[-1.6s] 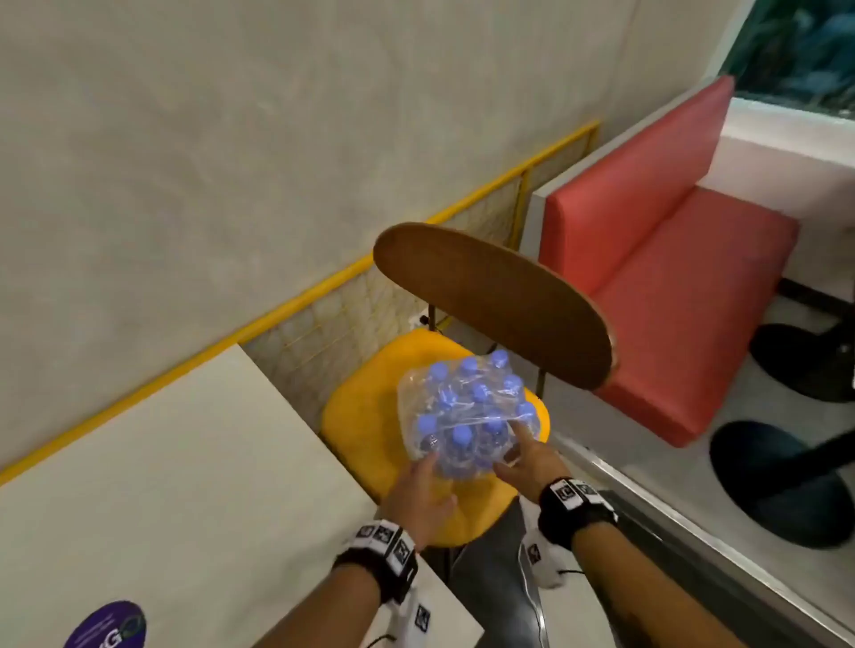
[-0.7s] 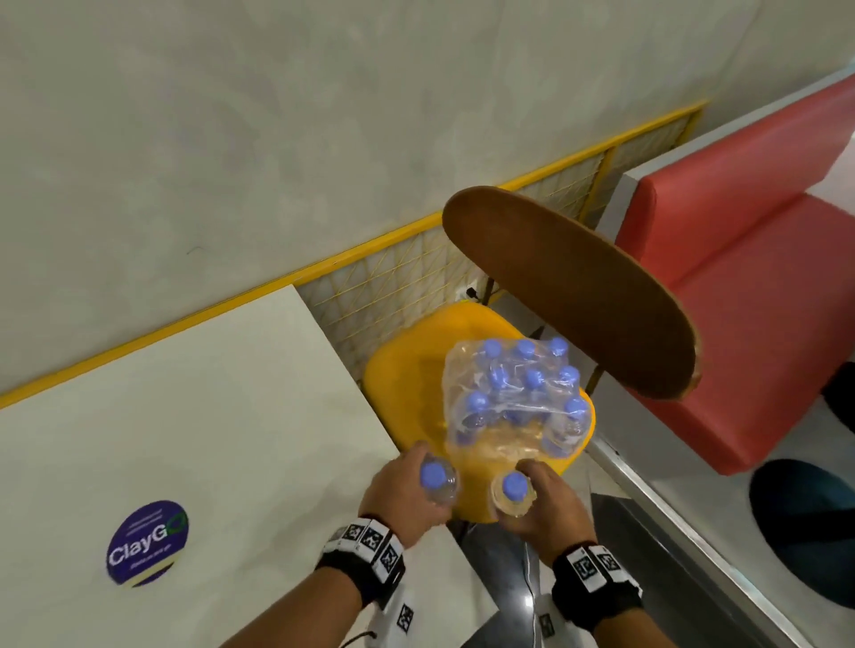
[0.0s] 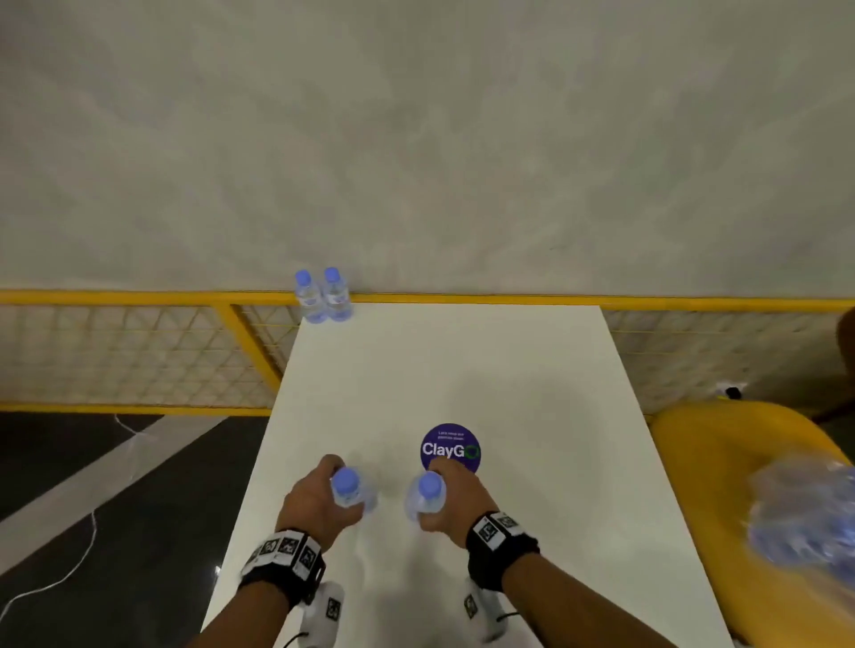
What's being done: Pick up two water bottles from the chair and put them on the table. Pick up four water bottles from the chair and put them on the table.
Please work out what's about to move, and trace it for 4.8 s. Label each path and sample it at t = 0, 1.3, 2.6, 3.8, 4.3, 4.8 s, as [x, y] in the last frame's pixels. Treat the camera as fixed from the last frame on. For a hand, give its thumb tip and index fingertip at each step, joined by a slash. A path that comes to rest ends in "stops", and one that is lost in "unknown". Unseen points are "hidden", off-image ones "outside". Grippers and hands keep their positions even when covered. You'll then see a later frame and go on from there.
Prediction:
small water bottle with blue cap: [351, 490] [321, 473] stops
small water bottle with blue cap: [426, 496] [363, 474] stops
small water bottle with blue cap: hidden hidden [805, 537] [351, 555] [316, 519] [314, 518]
small water bottle with blue cap: hidden hidden outside [433, 553] [350, 520] [356, 515]
left hand: [370, 504]/[343, 485] [461, 554]/[457, 543] [835, 569]/[806, 549] [380, 577]/[353, 551] [332, 535]/[316, 516] [331, 534]/[315, 512]
right hand: [417, 521]/[430, 491] [609, 579]/[620, 553] outside [426, 593]/[428, 545] [342, 548]/[354, 526] [341, 546]/[367, 531]

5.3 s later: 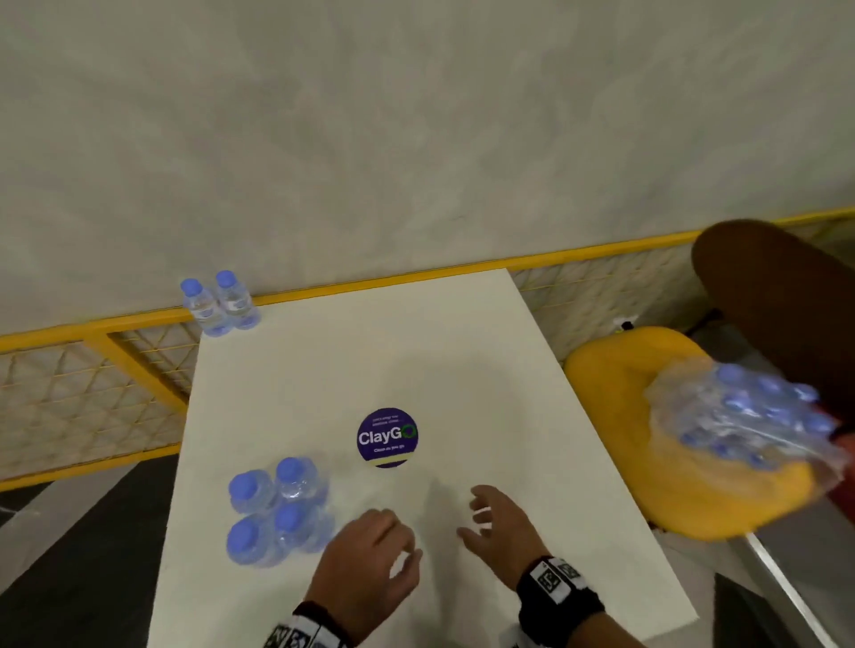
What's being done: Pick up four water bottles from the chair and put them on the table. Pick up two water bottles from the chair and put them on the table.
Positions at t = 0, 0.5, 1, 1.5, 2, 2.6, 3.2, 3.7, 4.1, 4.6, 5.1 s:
small water bottle with blue cap: [712, 415] [712, 415] [716, 414] [723, 457] [521, 449] [343, 467] [341, 467] [333, 466] [358, 467] stops
small water bottle with blue cap: [755, 428] [755, 428] [758, 428] [776, 471] [612, 518] [373, 513] [351, 508] [347, 512] [347, 512] hidden hidden
left hand: [420, 563]/[408, 559] [726, 516]/[711, 475] [750, 446]/[737, 448] [761, 480]/[735, 444] [551, 469]/[523, 427] [342, 487]/[347, 450] [343, 479]/[349, 456] [337, 475]/[348, 437] [557, 481]/[559, 468] [764, 474]/[760, 452] [752, 420]/[716, 415]
right hand: [458, 534]/[471, 495] [765, 493]/[794, 472] [751, 443]/[755, 443] [767, 485]/[784, 456] [608, 539]/[619, 515] [368, 542]/[375, 508] [343, 533]/[351, 501] [352, 538]/[364, 488] [635, 492]/[640, 475] [782, 468]/[804, 459] [761, 434]/[760, 446]

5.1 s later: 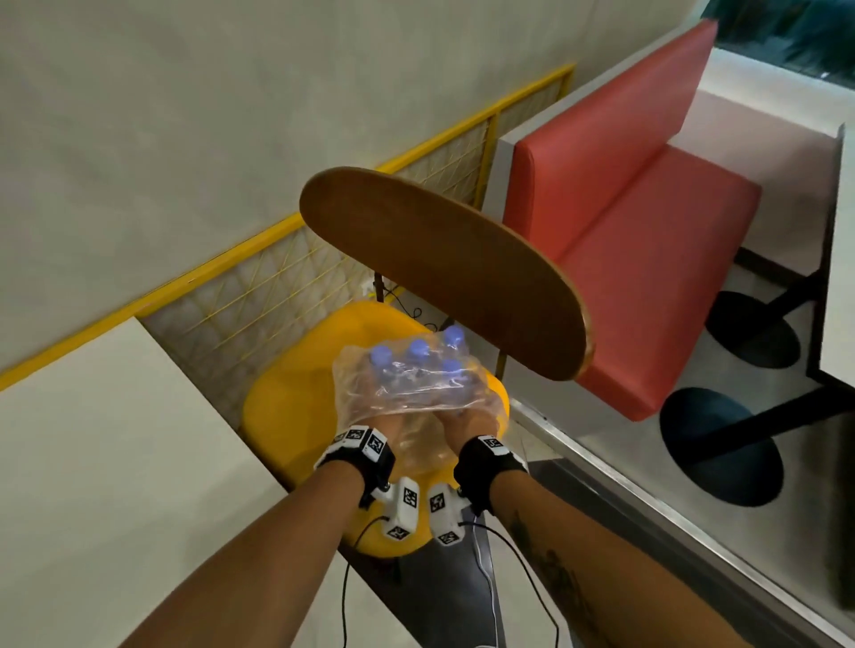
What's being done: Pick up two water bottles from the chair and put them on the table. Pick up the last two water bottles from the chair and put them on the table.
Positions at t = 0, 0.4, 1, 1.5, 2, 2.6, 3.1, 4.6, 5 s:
small water bottle with blue cap: [382, 366] [398, 392] [319, 569] outside outside outside hidden hidden hidden
small water bottle with blue cap: [453, 377] [448, 410] [398, 595] outside outside outside outside stops
small water bottle with blue cap: [419, 358] [419, 358] [419, 358] [419, 358] [419, 358] [419, 358] [419, 358] hidden [407, 381]
small water bottle with blue cap: [453, 343] [453, 343] [453, 343] [453, 343] [453, 343] [453, 343] [453, 343] hidden [462, 370]
left hand: [407, 400]/[389, 401] [418, 416]/[402, 404] [335, 602]/[313, 558] outside outside outside outside unknown
right hand: [430, 401]/[445, 403] [438, 431]/[447, 393] [399, 639]/[415, 596] outside outside outside outside unknown

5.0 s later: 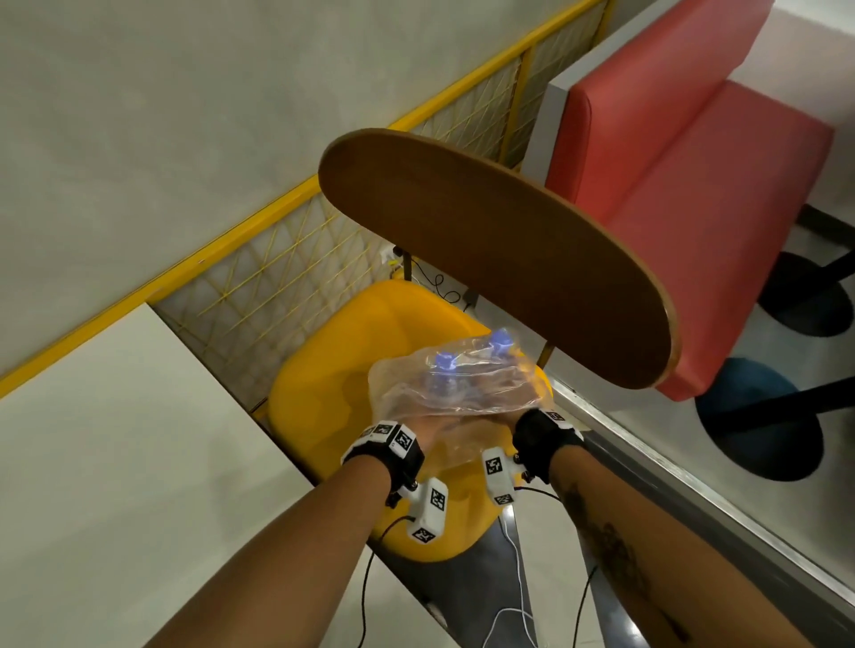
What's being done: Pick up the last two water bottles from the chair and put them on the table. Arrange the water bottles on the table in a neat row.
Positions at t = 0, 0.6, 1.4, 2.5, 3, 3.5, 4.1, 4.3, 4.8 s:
small water bottle with blue cap: [444, 377] [451, 479] outside outside stops
small water bottle with blue cap: [500, 358] [495, 464] outside outside outside stops
left hand: [472, 405]/[450, 410] [478, 496]/[467, 493] outside outside outside outside outside outside outside
right hand: [491, 426]/[489, 396] [472, 466]/[484, 450] outside outside outside outside outside outside outside

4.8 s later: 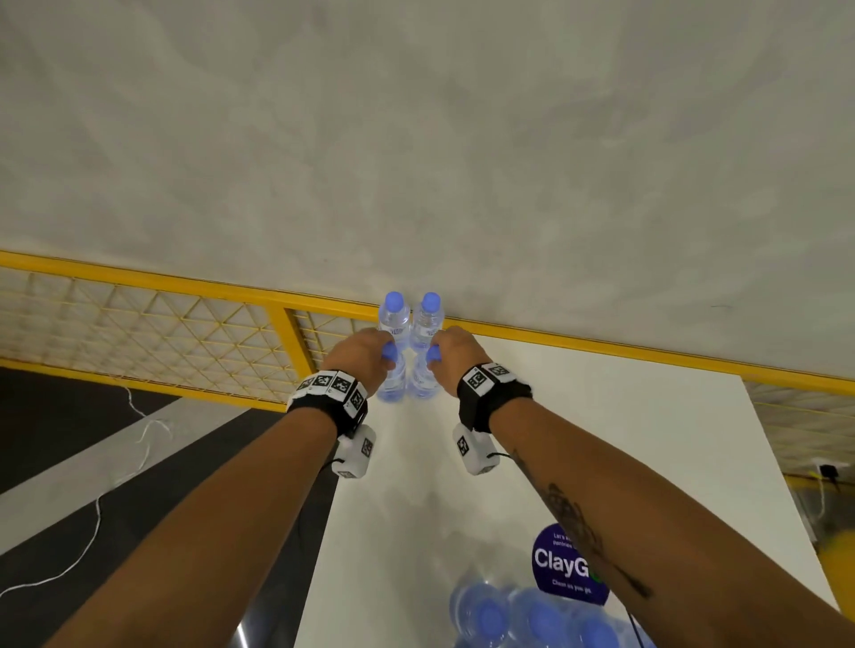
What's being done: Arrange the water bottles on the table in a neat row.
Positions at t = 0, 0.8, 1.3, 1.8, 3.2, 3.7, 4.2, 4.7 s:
small water bottle with blue cap: [390, 373] [391, 353] [385, 344] stops
small water bottle with blue cap: [481, 612] [481, 612] [481, 612] [483, 608] [465, 335] [458, 324] stops
small water bottle with blue cap: [426, 371] [420, 355] stops
small water bottle with blue cap: outside outside outside outside [471, 389] [456, 369] [454, 364] [456, 354]
left hand: [388, 358]/[389, 347] [385, 336]/[389, 327] [400, 387]/[394, 354] [485, 636]/[498, 599] [466, 322]/[465, 311] [451, 316]/[454, 317] [453, 315]/[455, 319] [484, 394]/[485, 378]
right hand: [434, 361]/[436, 358] [427, 341]/[429, 341] [442, 413]/[448, 386] outside [476, 379]/[481, 372] [463, 352]/[462, 349] [459, 349]/[461, 341] [486, 432]/[491, 399]

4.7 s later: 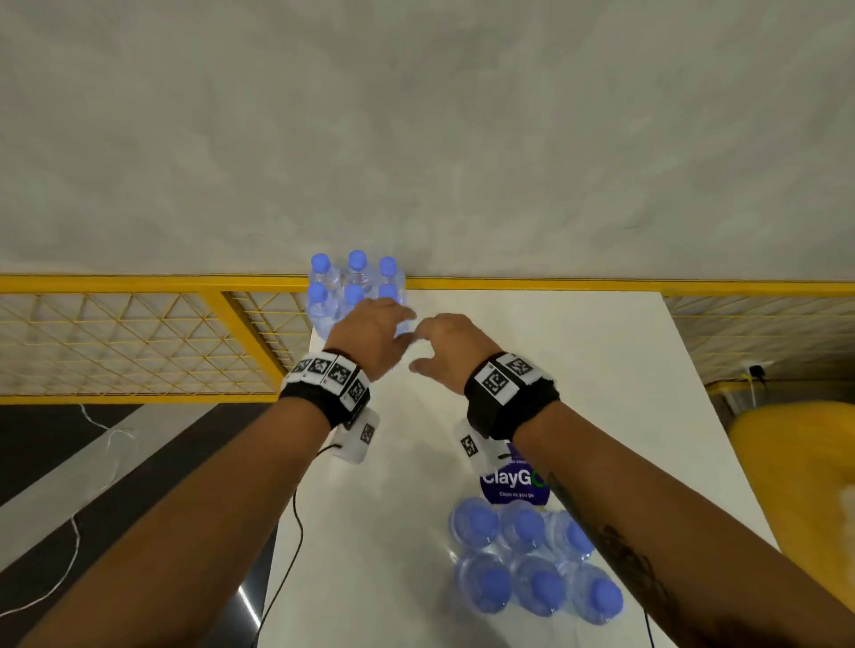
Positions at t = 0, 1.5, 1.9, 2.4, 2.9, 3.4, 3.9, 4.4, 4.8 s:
small water bottle with blue cap: [474, 524] [458, 351] [428, 292] [424, 276] stops
small water bottle with blue cap: [485, 583] [465, 419] [445, 340] [426, 318] stops
small water bottle with blue cap: [524, 526] [524, 526] [524, 526] [524, 526] [524, 526] [524, 526] [530, 533] [525, 535] [512, 424]
small water bottle with blue cap: [538, 585] [538, 585] [538, 585] [538, 585] [538, 585] [538, 585] [529, 592] [525, 595] [517, 533]
left hand: [410, 335]/[412, 321] [456, 340]/[451, 323] [425, 282]/[424, 270] [417, 277]/[421, 276] [419, 278]/[422, 267] [496, 387]/[489, 370] [526, 552]/[537, 535] [514, 546]/[535, 525] [518, 411]/[521, 392]
right hand: [411, 365]/[414, 336] [464, 408]/[472, 393] [443, 328]/[448, 319] [428, 297]/[430, 293] [427, 305]/[427, 282] [490, 397]/[484, 373] [558, 606]/[541, 580] [549, 604]/[540, 593] [533, 527]/[539, 529]

